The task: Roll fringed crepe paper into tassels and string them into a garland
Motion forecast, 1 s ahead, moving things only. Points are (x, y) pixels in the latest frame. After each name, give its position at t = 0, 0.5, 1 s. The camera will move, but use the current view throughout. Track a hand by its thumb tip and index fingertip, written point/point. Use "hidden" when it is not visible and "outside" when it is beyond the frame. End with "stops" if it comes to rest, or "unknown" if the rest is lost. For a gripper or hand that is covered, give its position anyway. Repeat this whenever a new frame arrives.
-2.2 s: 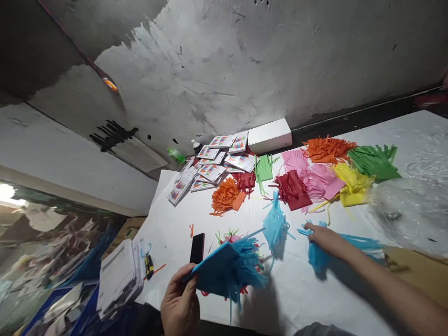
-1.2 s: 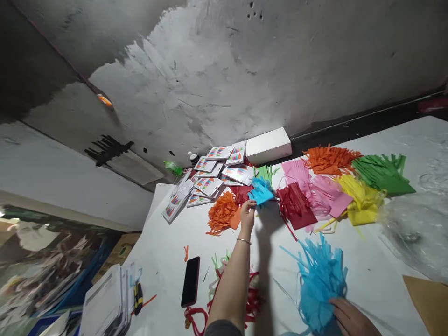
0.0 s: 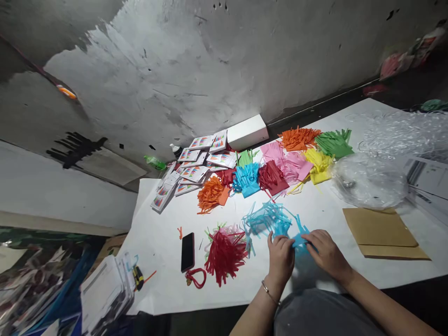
blue fringed paper tassel sheet: (300, 241) (300, 251) (305, 256)
left hand: (293, 250)/(299, 240) (284, 241)/(283, 250) (300, 250)/(296, 251)
right hand: (307, 242)/(299, 238) (314, 238)/(312, 242) (321, 246)/(320, 250)

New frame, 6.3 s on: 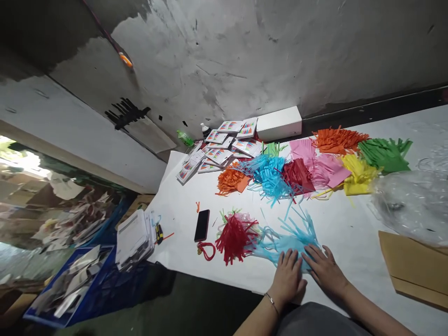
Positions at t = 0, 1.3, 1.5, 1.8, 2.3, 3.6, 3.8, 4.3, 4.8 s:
blue fringed paper tassel sheet: (293, 245) (294, 246) (292, 245) (292, 249) (294, 250) (294, 253) stops
left hand: (307, 284)/(304, 260) (283, 246)/(283, 248) (281, 247)/(282, 246) (290, 257)/(292, 257) (284, 248)/(282, 251) (287, 253)/(288, 253) (289, 257)/(290, 257) (291, 258)/(290, 257) (288, 251)/(288, 250)
right hand: (307, 264)/(301, 255) (303, 242)/(300, 240) (300, 250)/(295, 250) (301, 254)/(295, 253) (305, 245)/(304, 245) (304, 249)/(300, 252) (300, 253)/(296, 254) (298, 254)/(296, 259) (303, 248)/(302, 252)

